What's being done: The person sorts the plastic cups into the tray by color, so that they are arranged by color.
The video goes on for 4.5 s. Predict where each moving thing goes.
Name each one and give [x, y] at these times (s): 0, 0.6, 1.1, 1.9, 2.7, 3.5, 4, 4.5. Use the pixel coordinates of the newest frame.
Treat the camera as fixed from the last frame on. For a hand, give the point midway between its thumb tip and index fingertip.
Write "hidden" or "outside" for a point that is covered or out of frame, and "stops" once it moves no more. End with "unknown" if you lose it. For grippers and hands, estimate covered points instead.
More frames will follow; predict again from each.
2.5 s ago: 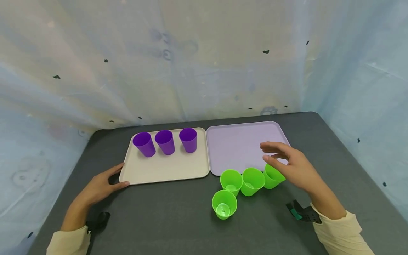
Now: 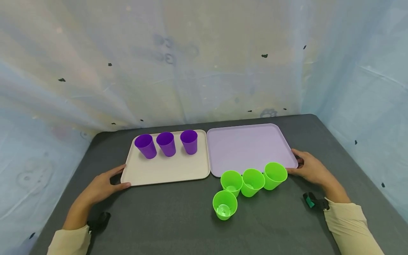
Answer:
green plastic cup: [225, 205] [225, 205] [225, 205] [225, 205] [226, 210] [226, 215] [226, 216] [218, 207]
left hand: [125, 175] [127, 169] [192, 191] [223, 205] [226, 212] [227, 218] [228, 217] [219, 210]

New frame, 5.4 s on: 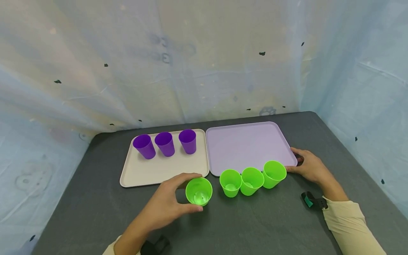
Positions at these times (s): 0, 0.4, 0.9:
green plastic cup: [199, 192] [201, 180] hidden
left hand: [200, 193] [202, 179] unknown

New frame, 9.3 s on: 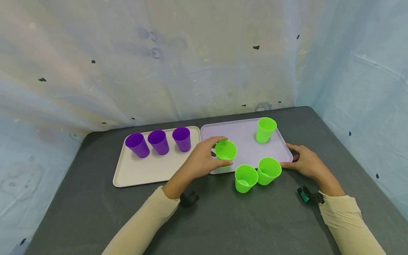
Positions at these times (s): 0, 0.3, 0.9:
green plastic cup: [226, 152] [230, 144] [240, 137]
left hand: [227, 151] [232, 141] [242, 132]

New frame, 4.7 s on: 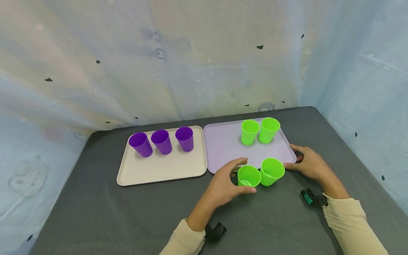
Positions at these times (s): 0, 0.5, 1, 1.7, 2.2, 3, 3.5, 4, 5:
green plastic cup: [249, 178] [248, 179] [249, 179] [249, 179] [246, 173] [236, 166] [230, 162] [230, 162] [225, 143]
left hand: [250, 174] [252, 177] [252, 177] [251, 177] [248, 172] [239, 165] [233, 163] [232, 162] [227, 139]

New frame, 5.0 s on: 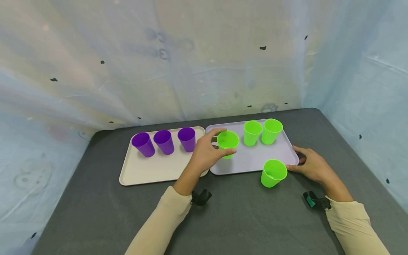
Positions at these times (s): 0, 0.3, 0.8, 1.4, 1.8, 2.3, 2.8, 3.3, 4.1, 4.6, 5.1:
green plastic cup: [228, 144] [230, 141] [231, 138] [233, 135] stops
left hand: [229, 140] [231, 137] [231, 133] [234, 130] [235, 130] [235, 129] [233, 127] [226, 130] [258, 156] [269, 166] [272, 167]

